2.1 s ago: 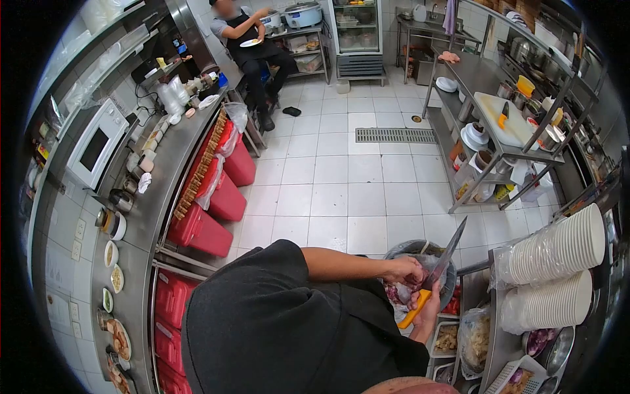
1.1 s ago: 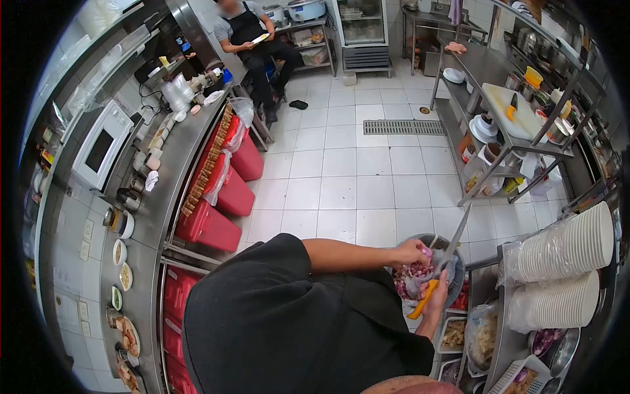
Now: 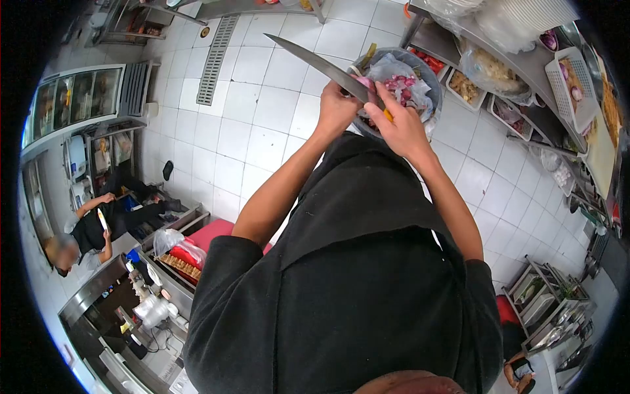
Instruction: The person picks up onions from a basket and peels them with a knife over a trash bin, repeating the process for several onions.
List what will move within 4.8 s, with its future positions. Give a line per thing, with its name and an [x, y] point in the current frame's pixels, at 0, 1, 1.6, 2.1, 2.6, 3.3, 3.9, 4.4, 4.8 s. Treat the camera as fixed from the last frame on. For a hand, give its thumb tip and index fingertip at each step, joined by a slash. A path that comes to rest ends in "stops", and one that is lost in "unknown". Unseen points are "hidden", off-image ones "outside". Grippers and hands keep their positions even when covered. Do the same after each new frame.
large knife with yellow handle: [340, 77] [357, 74] [377, 78] [341, 70] [335, 69] [377, 74] [342, 67] stops
red onion: [358, 89] [349, 94] [345, 89] [360, 81] [355, 84] [344, 84] [358, 81] [355, 88] [353, 89]
left hand: [364, 92]/[361, 82] [356, 105]/[344, 90] [352, 95]/[340, 79] [366, 87]/[358, 76] [366, 88]/[357, 83] [346, 88]/[338, 72] [361, 89]/[359, 75] [362, 93]/[356, 79] [362, 97]/[354, 80]
right hand: [370, 108]/[382, 85] [373, 82]/[372, 104] [380, 77]/[378, 89] [371, 96]/[376, 82] [369, 94]/[371, 80] [382, 74]/[382, 88] [371, 95]/[377, 79] [373, 98]/[373, 83] [371, 100]/[373, 84]

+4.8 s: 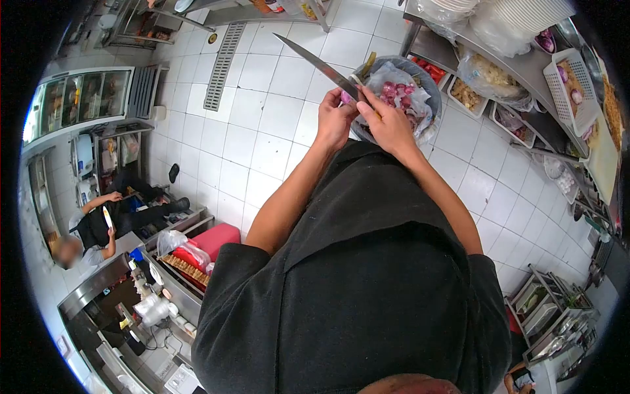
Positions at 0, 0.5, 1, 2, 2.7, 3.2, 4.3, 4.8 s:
large knife with yellow handle: [333, 75] [369, 83] [382, 94] [373, 96] [407, 123] [419, 128] [480, 264] [480, 257]
red onion: [348, 97] [347, 98] [344, 100] [378, 95] [340, 119] [335, 138] hidden hidden
left hand: [355, 104]/[349, 88] [345, 100]/[345, 87] [333, 100]/[342, 82] [395, 103]/[397, 90] [328, 121]/[338, 107] [334, 132]/[343, 131] [586, 117]/[577, 99] [488, 132]/[476, 128]
right hand: [362, 106]/[365, 91] [379, 87]/[374, 93] [383, 90]/[382, 106] [415, 125]/[413, 97] [386, 95]/[388, 95] [416, 142]/[428, 137] [480, 262]/[473, 265] [464, 249]/[459, 254]

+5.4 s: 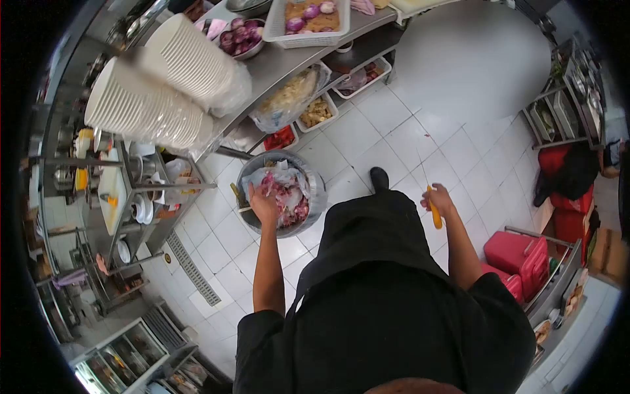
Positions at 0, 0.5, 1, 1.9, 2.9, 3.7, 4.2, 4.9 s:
large knife with yellow handle: [428, 189] [417, 88] [397, 62] [411, 76] [295, 227] [231, 233] [222, 248] [206, 246]
red onion: hidden hidden hidden [398, 54] [253, 242] [202, 240] [212, 238] [218, 236]
left hand: [272, 190]/[267, 184] [332, 142]/[326, 142] [355, 147]/[346, 150] [373, 127]/[364, 128] [244, 238]/[248, 237] [201, 246]/[199, 237] [210, 243]/[208, 237] [219, 244]/[214, 240]
right hand: [426, 194]/[430, 187] [415, 89]/[414, 89] [396, 61]/[396, 66] [414, 86]/[414, 82] [343, 216]/[317, 215] [261, 236]/[257, 209] [247, 262]/[249, 235] [229, 249]/[229, 226]

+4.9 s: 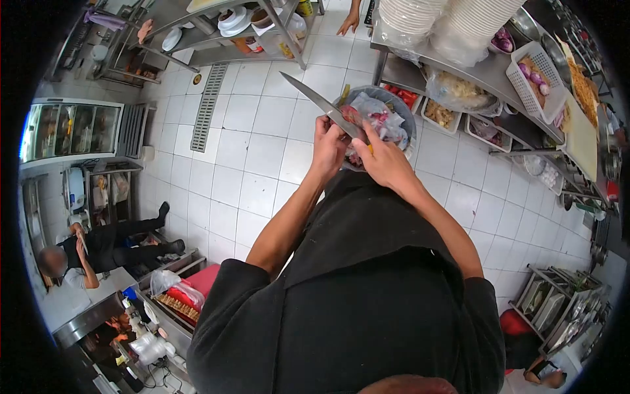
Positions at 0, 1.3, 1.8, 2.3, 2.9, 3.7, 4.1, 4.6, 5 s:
large knife with yellow handle: [330, 111] [334, 102] [355, 124] [364, 127] [372, 126] [350, 126] [360, 143] [348, 131] [356, 125]
red onion: [348, 117] [337, 119] [341, 129] [339, 133] [328, 136] [328, 131] [343, 129] [352, 136] [356, 140]
left hand: [341, 124]/[334, 114] [343, 124]/[335, 109] [341, 126]/[339, 120] [333, 130]/[339, 125] [319, 129]/[329, 128] [322, 130]/[330, 125] [340, 126]/[349, 118] [349, 135]/[354, 127] [357, 138]/[361, 127]
right hand: [359, 142]/[370, 123] [350, 123]/[355, 122] [363, 120]/[372, 148] [368, 123]/[373, 146] [374, 124]/[376, 144] [369, 146]/[375, 131] [386, 172]/[391, 154] [370, 159]/[379, 143] [367, 134]/[362, 134]

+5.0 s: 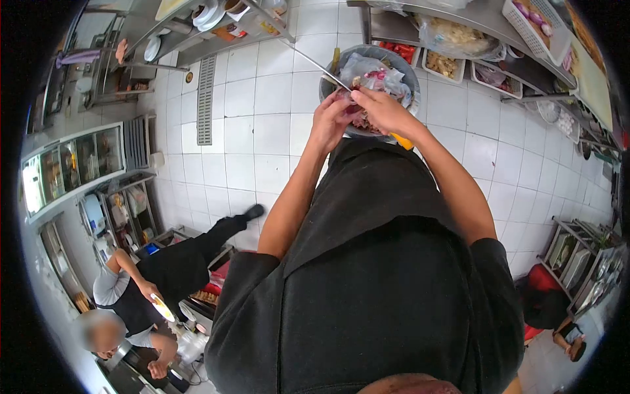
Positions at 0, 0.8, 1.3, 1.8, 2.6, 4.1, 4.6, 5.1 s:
large knife with yellow handle: [343, 87] [353, 88] [351, 83] [350, 81] [295, 90] [341, 83] [354, 91] [361, 88]
red onion: [348, 102] [319, 101] [314, 98] [313, 99] [318, 102] [310, 109] [309, 106] [316, 101]
left hand: [347, 101]/[351, 88] [318, 104]/[320, 93] [311, 102]/[314, 91] [302, 100]/[312, 92] [309, 98]/[321, 91] [299, 111]/[311, 99] [297, 108]/[311, 101] [307, 102]/[315, 94]
right hand: [355, 95]/[353, 95] [350, 81]/[354, 95] [349, 82]/[359, 72] [349, 78]/[357, 71] [328, 106]/[330, 86] [348, 87]/[346, 95] [342, 77]/[343, 86] [350, 76]/[353, 77]

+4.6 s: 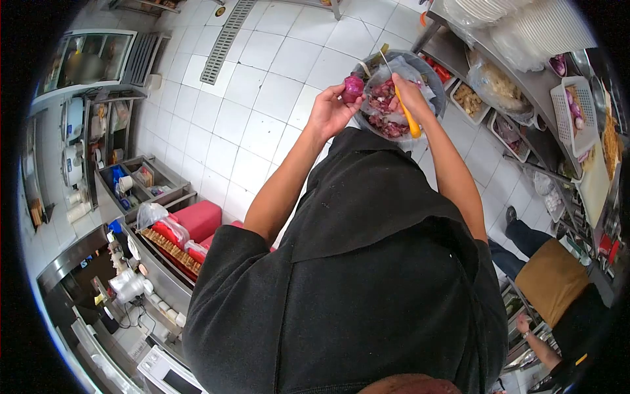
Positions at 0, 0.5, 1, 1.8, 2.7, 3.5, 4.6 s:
large knife with yellow handle: [398, 93] [405, 94] [406, 87] [369, 69] [394, 83] [392, 82] [399, 97]
red onion: [352, 88] [361, 86] [370, 84] [364, 87] [374, 83] [376, 82] [363, 87]
left hand: [341, 84]/[355, 83] [354, 83]/[362, 79] [370, 84]/[368, 72] [369, 87]/[360, 73] [371, 82]/[371, 71] [369, 81]/[375, 76] [353, 77]/[368, 79]
right hand: [394, 76]/[388, 83] [403, 78]/[401, 80] [407, 83]/[405, 85] [383, 88]/[382, 81] [402, 83]/[391, 95] [400, 86]/[391, 104] [399, 80]/[392, 84]

